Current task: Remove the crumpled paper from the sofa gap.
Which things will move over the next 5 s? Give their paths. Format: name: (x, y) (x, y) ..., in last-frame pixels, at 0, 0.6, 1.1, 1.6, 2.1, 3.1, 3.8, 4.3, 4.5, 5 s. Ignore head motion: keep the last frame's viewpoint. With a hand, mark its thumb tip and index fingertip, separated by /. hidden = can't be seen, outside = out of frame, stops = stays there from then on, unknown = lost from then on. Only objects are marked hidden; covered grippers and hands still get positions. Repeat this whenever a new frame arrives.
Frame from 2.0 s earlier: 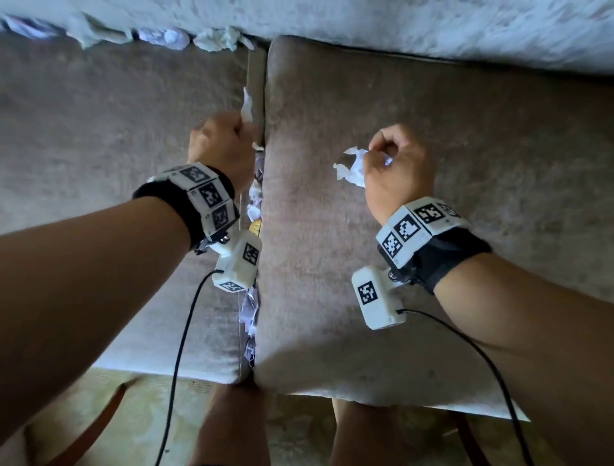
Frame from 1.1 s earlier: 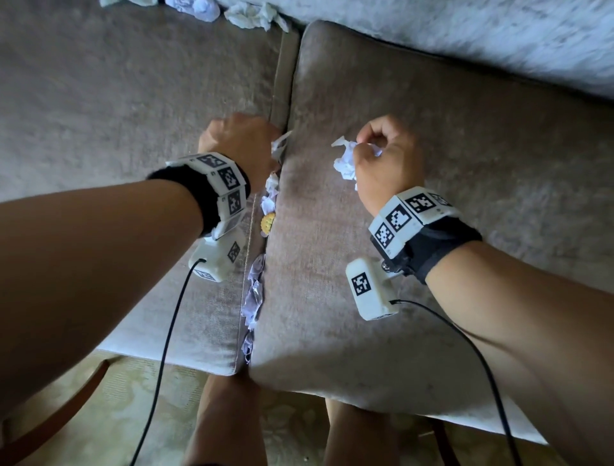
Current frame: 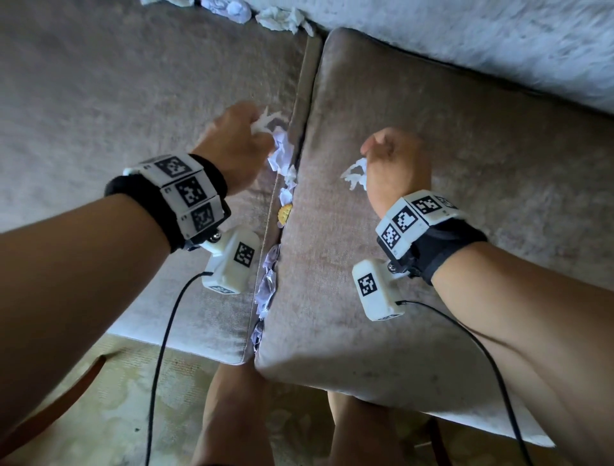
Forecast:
crumpled white paper bunch: (357, 174) (291, 184) (287, 196) (294, 189) (302, 192) (353, 221) (379, 228) (358, 223) (313, 245) (276, 258)
crumpled white paper scraps: (276, 142) (219, 166) (211, 190) (269, 208) (263, 199) (239, 198) (290, 175) (275, 204) (237, 235) (190, 272)
gold coin: (285, 213) (285, 213) (285, 213) (284, 204) (278, 189) hidden hidden hidden hidden hidden
left hand: (262, 127)/(262, 132) (231, 163)/(222, 180) (220, 189)/(225, 194) (287, 203)/(274, 198) (280, 186)/(279, 198) (249, 194)/(266, 190) (300, 173)/(285, 166) (271, 192)/(267, 199) (228, 224)/(228, 223) (179, 271)/(197, 274)
right hand: (378, 144)/(362, 153) (283, 183)/(291, 163) (287, 178)/(287, 180) (305, 166)/(306, 175) (316, 168)/(316, 176) (365, 179)/(357, 189) (388, 206)/(380, 200) (335, 221)/(339, 215) (296, 250)/(297, 243) (258, 266)/(264, 264)

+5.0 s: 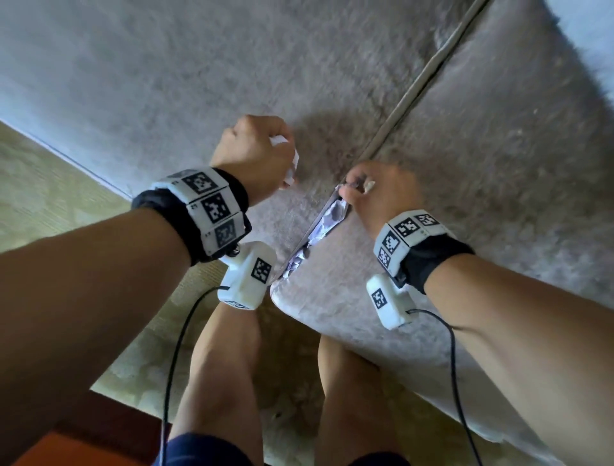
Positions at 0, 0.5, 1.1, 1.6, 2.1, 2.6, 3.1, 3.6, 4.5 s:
crumpled white paper bunch: (366, 184) (378, 155) (441, 206) (428, 208) (391, 197) (393, 199) (341, 216) (330, 220) (365, 249)
crumpled white paper scraps: (287, 156) (275, 140) (342, 207) (342, 204) (344, 205) (347, 210) (245, 227) (247, 247) (300, 262)
left hand: (275, 150)/(294, 161) (290, 125)/(283, 159) (363, 203)/(339, 211) (347, 200)/(332, 205) (350, 207)/(334, 205) (340, 202)/(328, 209) (254, 216)/(262, 227) (244, 239)/(253, 247) (293, 261)/(307, 250)
right hand: (342, 186)/(348, 186) (383, 135)/(384, 149) (419, 187)/(435, 220) (407, 196)/(430, 225) (365, 188)/(400, 215) (367, 195)/(402, 216) (323, 225)/(334, 209) (323, 212)/(339, 223) (381, 231)/(373, 229)

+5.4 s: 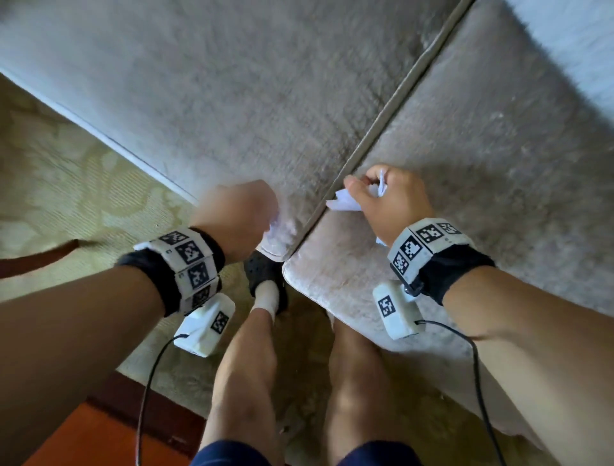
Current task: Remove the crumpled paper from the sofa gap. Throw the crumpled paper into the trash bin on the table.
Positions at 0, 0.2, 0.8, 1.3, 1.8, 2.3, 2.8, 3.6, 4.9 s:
crumpled white paper bunch: (351, 198) (332, 183) (37, 361) outside outside outside outside outside hidden
crumpled white paper scraps: (279, 232) (217, 220) outside outside outside outside outside outside hidden
left hand: (271, 202)/(276, 209) (202, 198)/(211, 202) outside outside outside outside outside outside outside
right hand: (347, 175)/(362, 193) (292, 171)/(317, 179) outside outside outside outside outside outside outside

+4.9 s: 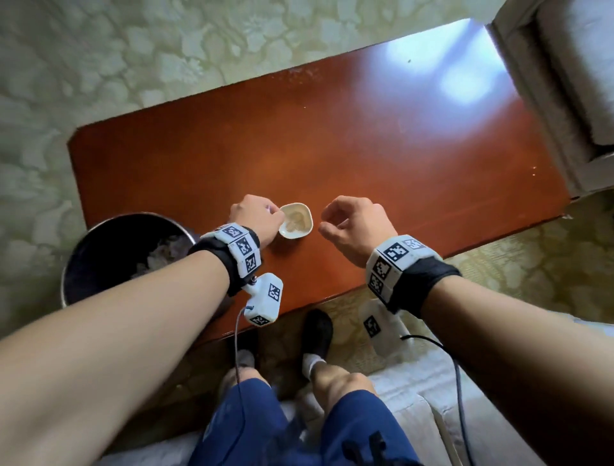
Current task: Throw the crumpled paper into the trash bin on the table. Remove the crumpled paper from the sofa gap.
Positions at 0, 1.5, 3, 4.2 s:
left hand: (277, 213)/(281, 219) (539, 277)/(535, 251) outside outside
right hand: (321, 222)/(321, 221) (590, 337)/(599, 344) outside outside

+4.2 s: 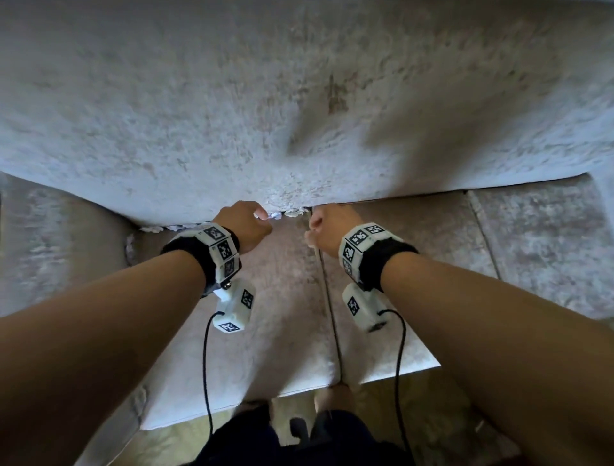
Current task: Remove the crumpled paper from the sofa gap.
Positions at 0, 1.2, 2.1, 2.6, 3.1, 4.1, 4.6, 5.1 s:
crumpled white and lilac paper bunch: (296, 211) (288, 212) (300, 225) (287, 224) (238, 221) (253, 239) (239, 238) (197, 231)
crumpled lilac paper wad: (275, 215) (276, 214) (280, 225) (260, 247) hidden hidden (212, 236) (176, 265)
left hand: (270, 222)/(269, 219) (279, 219)/(273, 213) (281, 228)/(279, 224) (263, 243)/(260, 251) (216, 265)/(220, 263) (212, 233)/(206, 221) (210, 240)/(207, 239) (179, 258)/(177, 265)
right hand: (309, 233)/(312, 234) (290, 212)/(291, 213) (302, 222)/(297, 223) (280, 223)/(277, 222) (231, 227)/(237, 224) (249, 223)/(257, 230) (234, 224)/(247, 234) (191, 234)/(188, 227)

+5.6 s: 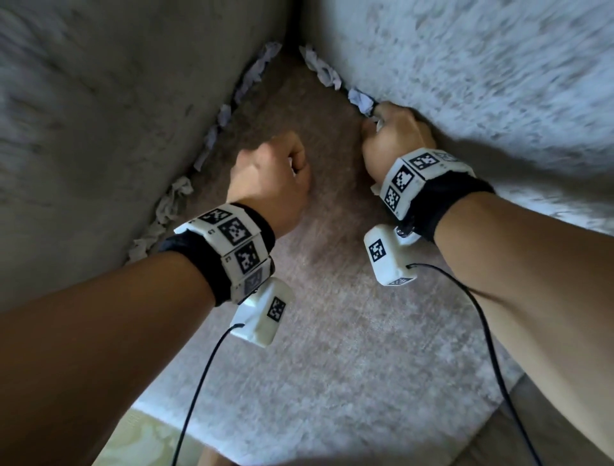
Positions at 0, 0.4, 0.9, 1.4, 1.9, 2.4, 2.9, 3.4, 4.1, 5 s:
crumpled white and lilac paper bunch: (376, 125) (377, 127) (425, 198) (430, 204) (408, 207) (314, 193) (267, 126) (268, 111) (334, 170) (331, 201)
crumpled lilac paper wad: (292, 165) (295, 163) (313, 117) (330, 74) (340, 105) (234, 222) (196, 248) (197, 221) (234, 149) (238, 183)
left hand: (301, 164)/(293, 175) (306, 164)/(301, 170) (372, 132)/(373, 110) (348, 82)/(322, 70) (349, 105)/(338, 113) (252, 221)/(249, 219) (213, 234)/(215, 238) (217, 210)/(220, 214) (249, 141)/(229, 104) (252, 180)/(246, 187)
right hand: (369, 121)/(366, 114) (384, 120)/(386, 148) (438, 184)/(444, 178) (445, 194)/(438, 184) (425, 195)/(413, 192) (285, 154)/(297, 155) (229, 88)/(252, 46) (259, 68)/(259, 64) (337, 133)/(358, 162) (330, 166)/(361, 194)

